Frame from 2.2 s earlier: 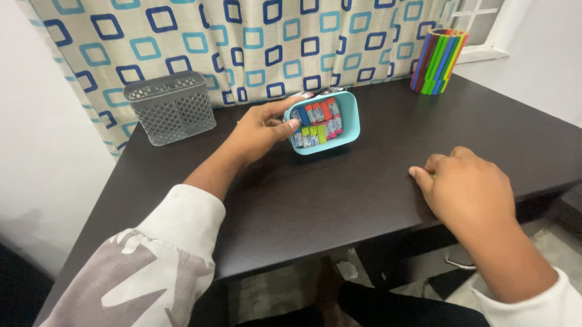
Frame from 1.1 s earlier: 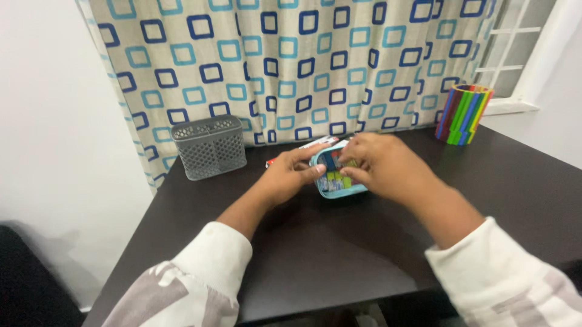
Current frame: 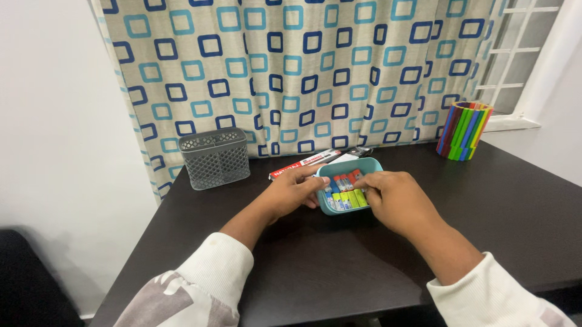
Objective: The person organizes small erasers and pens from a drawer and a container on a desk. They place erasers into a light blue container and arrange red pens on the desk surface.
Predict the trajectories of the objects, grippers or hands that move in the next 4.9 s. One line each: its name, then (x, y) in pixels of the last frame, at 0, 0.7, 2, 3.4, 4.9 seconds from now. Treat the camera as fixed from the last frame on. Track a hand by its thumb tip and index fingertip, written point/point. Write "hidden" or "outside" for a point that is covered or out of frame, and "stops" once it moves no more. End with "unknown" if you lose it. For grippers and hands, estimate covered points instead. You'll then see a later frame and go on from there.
light blue plastic container: (348, 185) (346, 216) (287, 223) stops
lime green eraser: (361, 197) (359, 228) hidden hidden hidden
left hand: (326, 180)/(329, 170) (316, 188)/(319, 202) outside outside outside
right hand: (366, 190)/(356, 185) (421, 228)/(426, 207) outside outside outside

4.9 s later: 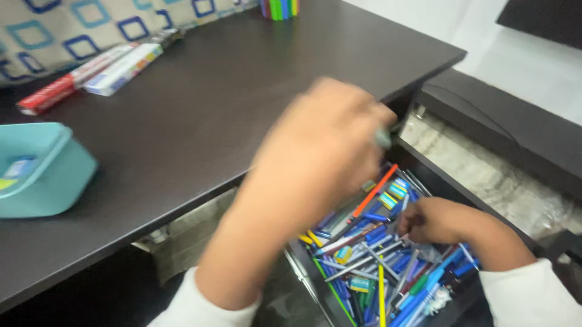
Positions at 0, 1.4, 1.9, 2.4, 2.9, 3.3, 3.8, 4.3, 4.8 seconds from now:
white eraser in teal and yellow sleeve: (382, 138) (215, 121) stops
red and white eraser: hidden (216, 62) (220, 93) (235, 103) stops
teal and yellow box with red ends: (387, 200) (387, 200) (387, 200) (387, 200) (387, 200) (387, 200) (386, 203) (384, 144) (290, 96)
left hand: (365, 160)/(376, 125) (198, 134)/(172, 118) (203, 136)/(176, 120) (202, 136)/(169, 109) (368, 198)/(373, 191) (364, 209)/(364, 208) (377, 213)/(387, 193) (374, 181)/(385, 158) (280, 90)/(302, 73)
right hand: (414, 241)/(408, 237) (207, 66)/(213, 62) (212, 80)/(211, 87) (262, 88)/(257, 82) (399, 180)/(396, 174) (401, 206)/(395, 196) (392, 211)/(385, 201) (391, 192)/(379, 178) (390, 195)/(398, 193)

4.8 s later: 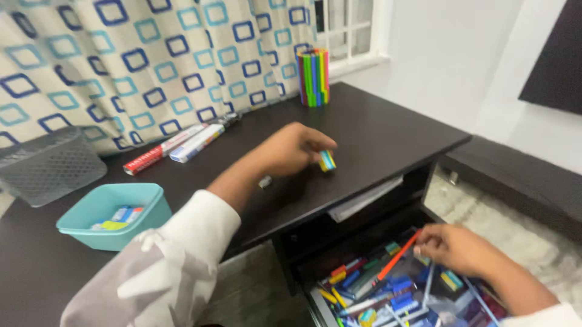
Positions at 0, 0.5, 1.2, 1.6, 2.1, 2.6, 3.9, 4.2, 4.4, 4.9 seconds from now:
teal and yellow box with red ends: (326, 161) (320, 160) (323, 158) (320, 160) (316, 157) (319, 155) (317, 149) stops
teal and yellow box with black ends: (427, 253) (430, 256) (421, 265) (423, 217) (337, 145) stops
left hand: (318, 155)/(336, 143) (311, 156)/(327, 155) (322, 155)/(323, 144) (318, 145)/(319, 140) (310, 163)/(307, 151) (309, 164)/(309, 154) (314, 131)/(309, 145) (315, 130)/(312, 137) (314, 131)/(313, 133) (307, 124)/(308, 132)
right hand: (416, 248)/(425, 247) (440, 257)/(435, 249) (422, 272)/(421, 257) (425, 214)/(419, 210) (328, 149)/(340, 139) (329, 158)/(340, 134) (442, 256)/(429, 248) (443, 267)/(434, 257) (431, 253)/(434, 249) (390, 143)/(399, 128)

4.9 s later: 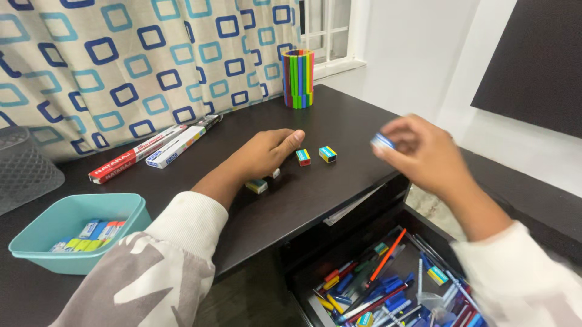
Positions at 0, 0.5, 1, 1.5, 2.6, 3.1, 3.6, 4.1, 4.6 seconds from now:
red and white eraser: (275, 173) (275, 173) (275, 173) (275, 173) (275, 173) (275, 173) (275, 173) (264, 158) hidden
blue and white eraser: (383, 143) (347, 141) stops
teal and yellow box with red ends: (381, 248) (381, 248) (381, 248) (381, 248) hidden hidden hidden (396, 249) (289, 189)
left hand: (301, 134)/(298, 142) (300, 133)/(298, 141) (296, 131)/(294, 147) (299, 137)/(294, 150) (308, 145)/(299, 146) (303, 146)/(296, 148) (279, 162)/(262, 156) (266, 168)/(261, 155) (270, 162)/(264, 152)
right hand: (381, 154)/(389, 139) (343, 147)/(353, 124) (401, 170)/(398, 163) (386, 236)/(382, 228) (380, 258)/(396, 251) (387, 255)/(393, 248) (385, 263)/(387, 249) (395, 248)/(373, 242) (284, 199)/(289, 187)

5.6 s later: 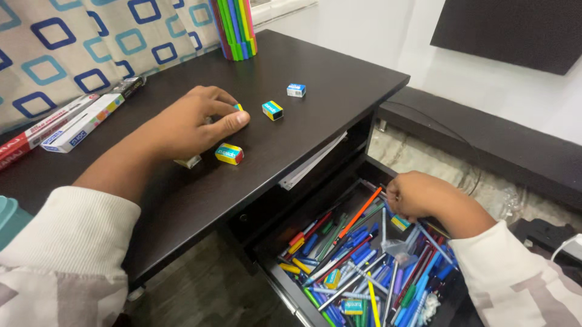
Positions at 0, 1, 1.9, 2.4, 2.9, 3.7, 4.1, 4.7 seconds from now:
teal and yellow box with green ends: (401, 222) (392, 225) (331, 124) (261, 129) (265, 124) stops
teal and yellow box with yellow ends: (332, 279) (332, 279) (332, 279) (332, 279) (332, 279) (321, 275) (325, 227) (356, 101)
left hand: (245, 121)/(242, 120) (221, 93)/(214, 67) (210, 90)/(220, 77) (207, 87)/(215, 87) (208, 94)/(218, 92) (216, 98)/(222, 103) (199, 66)/(204, 96) (188, 72)/(177, 99)
right hand: (400, 209)/(398, 211) (396, 222)/(397, 212) (340, 139)/(338, 122) (259, 138)/(261, 124) (298, 226)/(315, 226) (322, 290)/(336, 273) (333, 234)/(320, 226) (340, 114)/(334, 96)

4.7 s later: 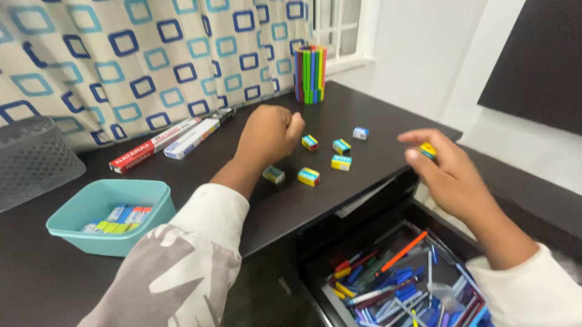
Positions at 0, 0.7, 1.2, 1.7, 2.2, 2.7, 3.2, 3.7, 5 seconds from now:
teal and yellow box with yellow ends: (427, 151) (374, 142) (377, 148) (377, 148) (377, 148) (377, 148) (377, 148) (377, 148) hidden
small teal and yellow box: outside outside outside outside (405, 314) (396, 287) (380, 264) (392, 264) (411, 135)
left hand: (300, 116)/(286, 134) (292, 112)/(278, 128) (267, 100)/(255, 113) (366, 191)/(376, 210) (379, 283)/(386, 274) (378, 278)/(384, 258) (389, 285)/(381, 258) (387, 281)/(393, 249) (410, 142)/(402, 135)
right hand: (414, 160)/(409, 145) (373, 146)/(363, 132) (404, 115)/(393, 111) (412, 286)/(406, 281) (410, 326)/(409, 309) (398, 300)/(395, 283) (378, 273)/(387, 269) (389, 226)/(381, 249) (379, 245)/(384, 256)

